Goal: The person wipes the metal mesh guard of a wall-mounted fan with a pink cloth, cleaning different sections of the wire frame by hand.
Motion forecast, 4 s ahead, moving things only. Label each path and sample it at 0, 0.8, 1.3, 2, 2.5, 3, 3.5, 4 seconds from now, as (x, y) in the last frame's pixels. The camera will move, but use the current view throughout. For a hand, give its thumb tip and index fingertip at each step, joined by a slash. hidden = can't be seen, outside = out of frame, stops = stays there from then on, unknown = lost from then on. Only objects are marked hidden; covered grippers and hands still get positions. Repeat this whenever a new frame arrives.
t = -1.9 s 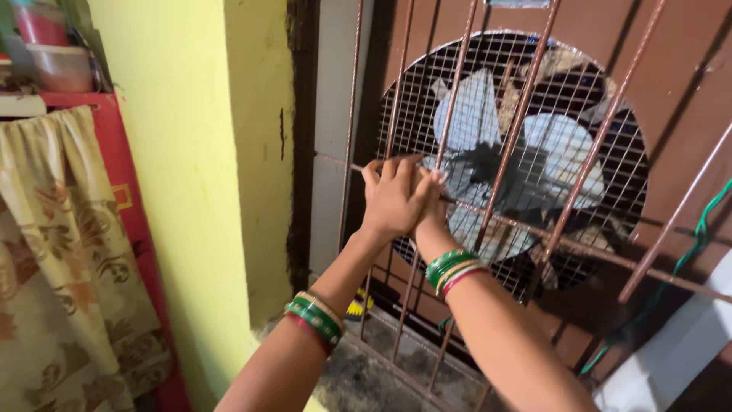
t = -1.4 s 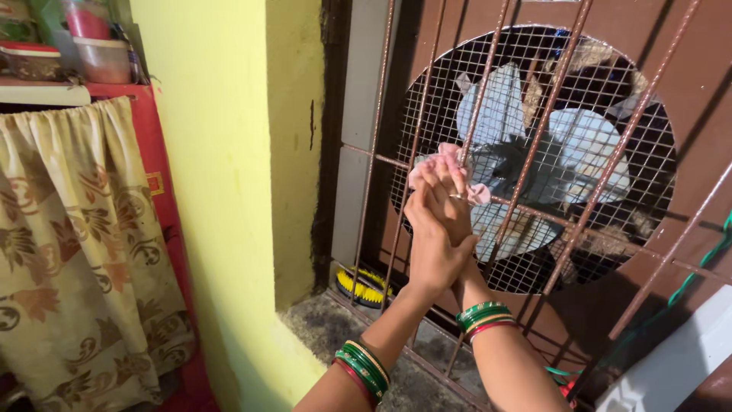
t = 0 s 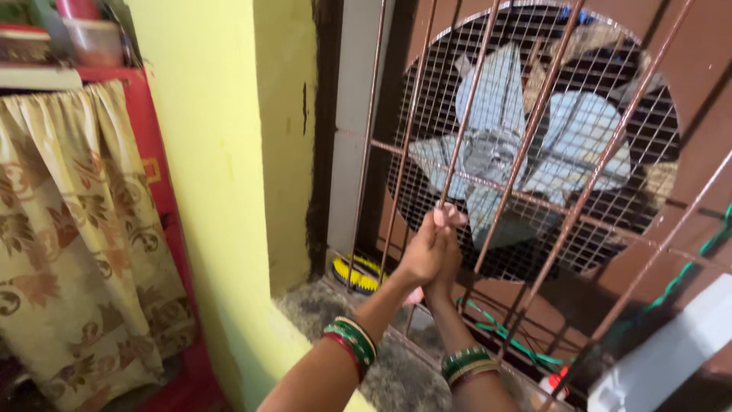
pink cloth: (446, 220) (412, 118) (398, 177) (395, 175) (418, 143) (398, 143) (399, 151) (392, 147)
left hand: (444, 219)/(447, 200) (421, 125)/(409, 126) (424, 129)/(425, 143) (422, 128)/(420, 140) (405, 166)/(393, 135) (403, 136)/(403, 135) (389, 176)/(392, 170) (421, 156)/(399, 122)
right hand: (441, 224)/(441, 210) (411, 140)/(414, 127) (411, 146)/(412, 143) (400, 146)/(413, 150) (396, 169)/(407, 136) (407, 158)/(417, 139) (397, 176)/(408, 147) (392, 148)/(406, 123)

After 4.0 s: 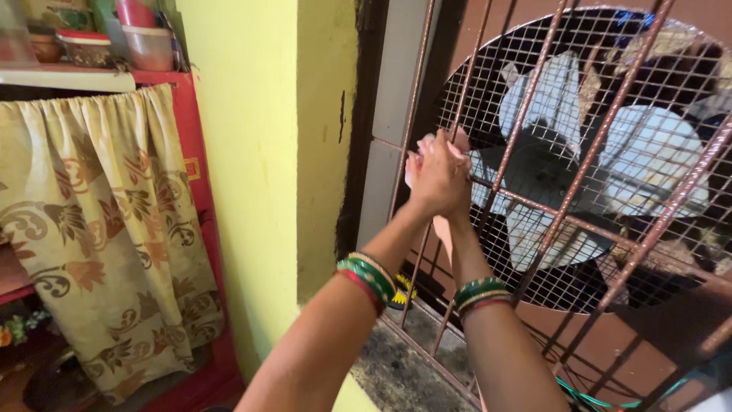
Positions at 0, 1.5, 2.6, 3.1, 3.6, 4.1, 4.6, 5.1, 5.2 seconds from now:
pink cloth: (432, 154) (415, 172) (408, 108) (403, 156) (382, 141) (374, 161) (394, 100) (381, 117) (373, 108)
left hand: (464, 166)/(442, 128) (432, 122)/(419, 116) (413, 105)/(408, 92) (392, 178)/(384, 158) (372, 152)/(363, 137) (367, 116)/(363, 112) (380, 115)/(386, 96) (380, 73)/(382, 60) (384, 60)/(389, 41)
right hand: (432, 156)/(449, 129) (414, 114)/(400, 129) (403, 134)/(411, 132) (378, 182)/(389, 152) (374, 148)/(376, 133) (363, 133)/(360, 108) (372, 118)/(385, 105) (373, 58)/(386, 53) (373, 47)/(387, 44)

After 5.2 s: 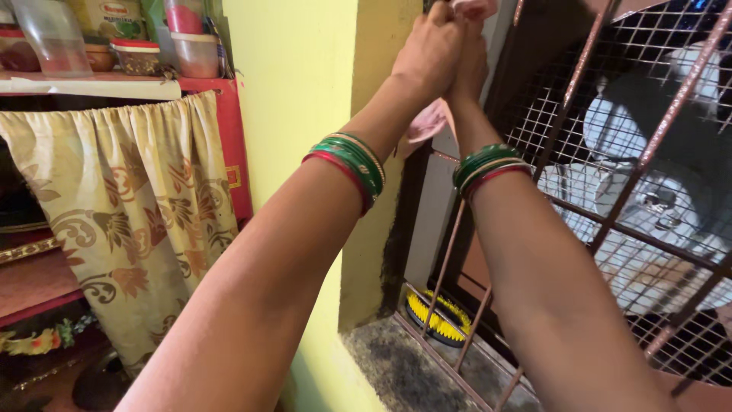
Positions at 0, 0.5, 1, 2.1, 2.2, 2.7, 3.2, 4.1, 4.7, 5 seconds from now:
pink cloth: (432, 112) (449, 84) (409, 171) (409, 192) (427, 141) (425, 161) (423, 180) (417, 187) (431, 185) (444, 165)
left hand: (449, 53)/(457, 31) (417, 139)/(421, 106) (408, 207)/(410, 175) (415, 165)/(422, 128) (414, 184)/(421, 148) (405, 187)/(409, 145) (419, 218)/(429, 189) (411, 224)/(416, 197) (425, 199)/(425, 175) (460, 181)/(452, 176)
right hand: (436, 40)/(453, 36) (410, 132)/(430, 105) (396, 202)/(411, 167) (428, 147)/(423, 146) (429, 166)/(422, 164) (433, 162)/(435, 161) (427, 200)/(431, 199) (405, 204)/(413, 195) (447, 194)/(442, 181) (442, 184)/(457, 180)

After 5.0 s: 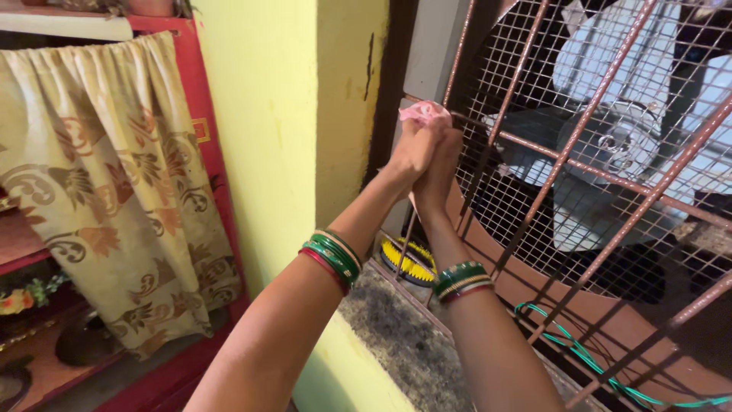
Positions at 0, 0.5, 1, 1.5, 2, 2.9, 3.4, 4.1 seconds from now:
pink cloth: (424, 116) (420, 174) (434, 95) (418, 204) (449, 106) (445, 121) (436, 158) (446, 111)
left hand: (439, 132)/(432, 126) (446, 194)/(420, 177) (468, 116)/(462, 122) (431, 214)/(426, 197) (460, 120)/(454, 121) (454, 142)/(446, 137) (442, 169)/(434, 155) (447, 122)/(435, 119)
right hand: (421, 136)/(437, 131) (412, 185)/(426, 180) (452, 128)/(437, 126) (422, 210)/(406, 208) (446, 120)/(447, 119) (429, 146)/(450, 135) (435, 176)/(426, 168) (440, 115)/(443, 112)

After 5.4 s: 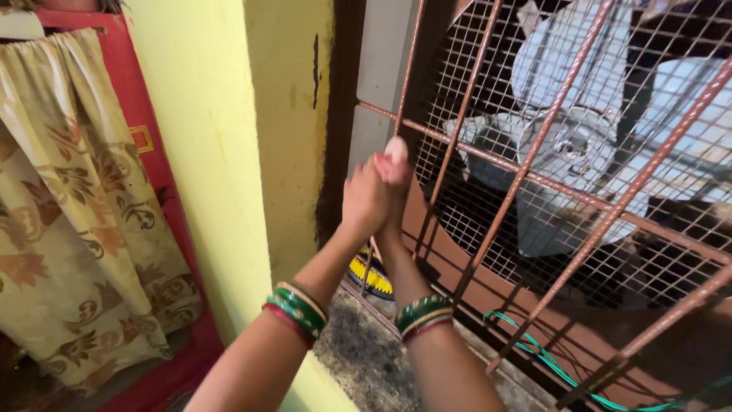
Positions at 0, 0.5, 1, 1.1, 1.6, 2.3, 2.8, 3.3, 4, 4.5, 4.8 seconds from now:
pink cloth: (393, 160) (400, 145) (395, 177) (392, 197) (382, 189) (408, 180) (426, 157) (433, 166) (436, 169) (408, 245) (434, 169)
left hand: (380, 181)/(374, 162) (401, 161)/(386, 148) (396, 192)/(385, 180) (392, 205)/(382, 195) (382, 196)/(382, 198) (385, 162)/(408, 175) (413, 138)/(416, 129) (416, 170)/(393, 139) (441, 187)/(430, 193) (426, 199)/(417, 194) (443, 174)/(430, 174)
right hand: (380, 161)/(378, 168) (399, 161)/(386, 157) (376, 193)/(381, 186) (371, 210)/(378, 202) (390, 236)/(386, 218) (432, 181)/(435, 162) (423, 207)/(452, 156) (437, 187)/(458, 159) (453, 187)/(414, 179) (430, 209)/(409, 201) (428, 187)/(423, 183)

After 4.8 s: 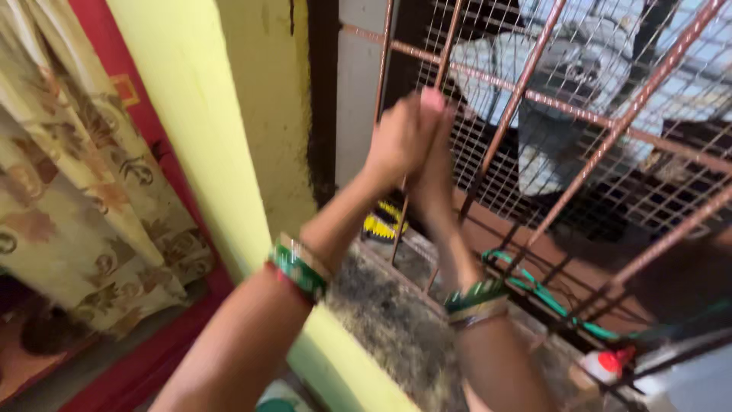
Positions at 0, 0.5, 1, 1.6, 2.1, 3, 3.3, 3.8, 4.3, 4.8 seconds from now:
pink cloth: (431, 103) (403, 218) (428, 142) (434, 77) (411, 192) (412, 194) (419, 162) (419, 142) (418, 137) (433, 61)
left hand: (441, 108)/(427, 109) (419, 180)/(414, 178) (441, 149)/(429, 143) (446, 88)/(429, 97) (420, 190)/(410, 191) (418, 196)/(408, 195) (433, 157)/(415, 160) (427, 150)/(419, 141) (430, 142)/(413, 151) (425, 73)/(440, 83)
right hand: (423, 123)/(420, 121) (424, 173)/(395, 186) (435, 150)/(417, 146) (452, 76)/(435, 78) (426, 186)/(395, 195) (397, 205)/(407, 201) (436, 151)/(419, 159) (424, 142)/(407, 140) (428, 142)/(420, 161) (448, 70)/(465, 55)

